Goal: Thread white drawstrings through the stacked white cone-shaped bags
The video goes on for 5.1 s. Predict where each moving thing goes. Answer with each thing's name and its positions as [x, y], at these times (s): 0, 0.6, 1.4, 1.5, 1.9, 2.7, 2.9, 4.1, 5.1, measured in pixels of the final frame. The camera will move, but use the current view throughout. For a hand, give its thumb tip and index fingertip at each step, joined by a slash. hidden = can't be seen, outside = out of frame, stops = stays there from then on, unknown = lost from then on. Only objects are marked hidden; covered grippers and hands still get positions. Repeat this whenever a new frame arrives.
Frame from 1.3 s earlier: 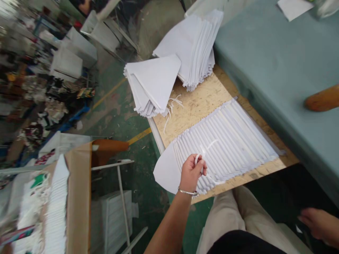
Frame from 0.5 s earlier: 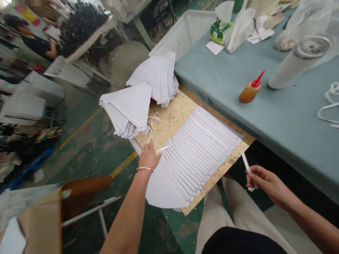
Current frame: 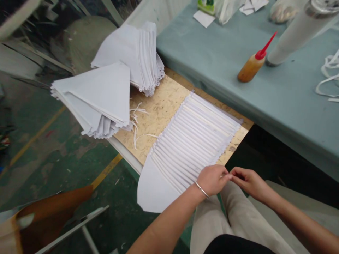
long white drawstring strip: [229, 175] [222, 163] [225, 155] [225, 153] [216, 140] [212, 140] [213, 140] [208, 138] [208, 140]
left hand: [233, 178]/[234, 179] [198, 154]/[199, 150] [224, 156]/[224, 158] [225, 154]/[224, 157] [228, 146]/[230, 147] [229, 146]/[228, 148] [228, 146]/[227, 148] [220, 139]/[220, 139] [222, 140]/[225, 134]
right hand: [228, 177]/[231, 182] [228, 167]/[228, 171] [228, 157]/[227, 160] [228, 156]/[228, 159] [235, 144]/[235, 148] [230, 145]/[231, 150] [231, 145]/[230, 149] [227, 134]/[229, 138] [231, 133]/[232, 137]

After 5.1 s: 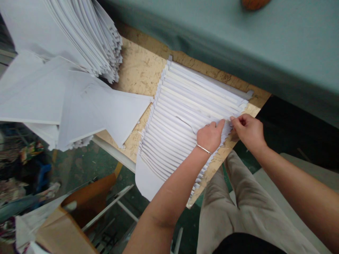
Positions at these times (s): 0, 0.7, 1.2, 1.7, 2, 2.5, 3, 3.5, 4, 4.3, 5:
long white drawstring strip: [199, 133] [194, 135] [214, 141] [214, 137] [216, 129] [211, 124] [209, 121] [214, 125] [215, 122] [215, 122] [199, 127]
left hand: [219, 130]/[224, 121] [214, 137]/[215, 120] [216, 144]/[218, 137] [214, 138]/[215, 138] [216, 129]/[217, 131] [209, 121]/[210, 123] [206, 119]/[204, 118] [211, 121]/[209, 123] [210, 118]/[209, 119] [210, 118]/[209, 119] [201, 125]/[201, 127]
right hand: [231, 119]/[234, 125] [218, 138]/[217, 136] [220, 142]/[221, 143] [228, 137]/[229, 138] [236, 131]/[237, 133] [224, 130]/[225, 133] [225, 132]/[225, 134] [225, 127]/[226, 130] [224, 125]/[227, 129] [225, 124]/[228, 129] [227, 135]/[229, 136]

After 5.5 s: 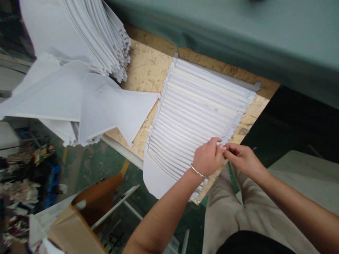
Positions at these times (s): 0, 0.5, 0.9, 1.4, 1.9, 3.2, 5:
long white drawstring strip: [221, 145] [225, 150] [225, 150] [222, 151] [216, 145] [224, 139] [210, 215]
left hand: [223, 148]/[222, 143] [224, 154]/[223, 158] [224, 155]/[222, 158] [222, 151]/[225, 151] [218, 145]/[217, 141] [221, 146]/[224, 137] [207, 217]/[210, 214]
right hand: [222, 153]/[224, 157] [228, 153]/[226, 152] [227, 153]/[227, 154] [233, 140]/[232, 141] [224, 139]/[227, 141] [226, 137]/[227, 139] [211, 214]/[222, 221]

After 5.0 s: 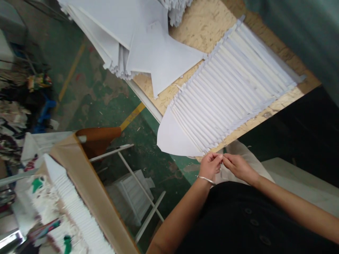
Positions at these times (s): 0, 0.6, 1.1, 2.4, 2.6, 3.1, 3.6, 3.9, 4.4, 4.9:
long white drawstring strip: [220, 159] [213, 165] [232, 182] [213, 161] [212, 155] [209, 145] [216, 149] [216, 149] [216, 147] [217, 135]
left hand: [223, 155]/[220, 158] [206, 159]/[214, 161] [229, 178]/[229, 170] [211, 163]/[210, 164] [210, 159]/[209, 160] [209, 151]/[211, 150] [217, 146]/[217, 145] [218, 147]/[217, 148] [216, 143]/[217, 143] [212, 143]/[215, 135]
right hand: [221, 158]/[226, 166] [215, 167]/[219, 170] [234, 180]/[235, 181] [214, 163]/[214, 165] [214, 157]/[213, 159] [219, 143]/[218, 145] [218, 144]/[219, 140] [218, 146]/[220, 142] [219, 145]/[220, 146] [220, 133]/[222, 136]

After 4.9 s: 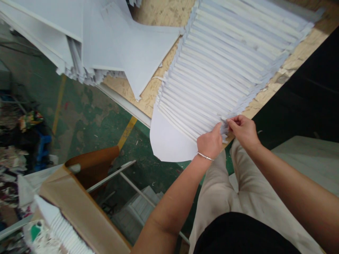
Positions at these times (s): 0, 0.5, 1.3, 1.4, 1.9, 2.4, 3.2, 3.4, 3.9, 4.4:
long white drawstring strip: [223, 123] [225, 122] [223, 121] [223, 121] [223, 121] [225, 121] [216, 127] [232, 157] outside outside
left hand: [220, 134]/[220, 124] [221, 132]/[223, 119] [218, 130]/[219, 117] [217, 130]/[218, 116] [216, 129]/[218, 116] [219, 132]/[223, 120] [217, 130]/[220, 126] [240, 155]/[241, 140] unknown
right hand: [227, 120]/[229, 123] [227, 119]/[229, 122] [227, 121]/[229, 124] [227, 122]/[229, 124] [227, 121]/[228, 124] [228, 121]/[229, 123] [245, 134]/[248, 134] [248, 153]/[250, 154] outside/[238, 231] outside/[233, 248]

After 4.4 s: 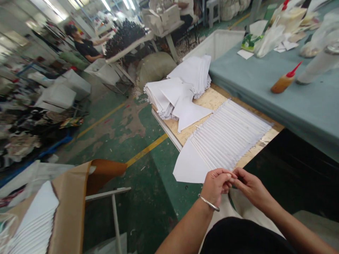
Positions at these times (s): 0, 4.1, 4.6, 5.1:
white cone-shaped bag: hidden hidden [261, 142] [324, 140]
left hand: [232, 175]/[235, 179] [222, 126]/[226, 124] unknown

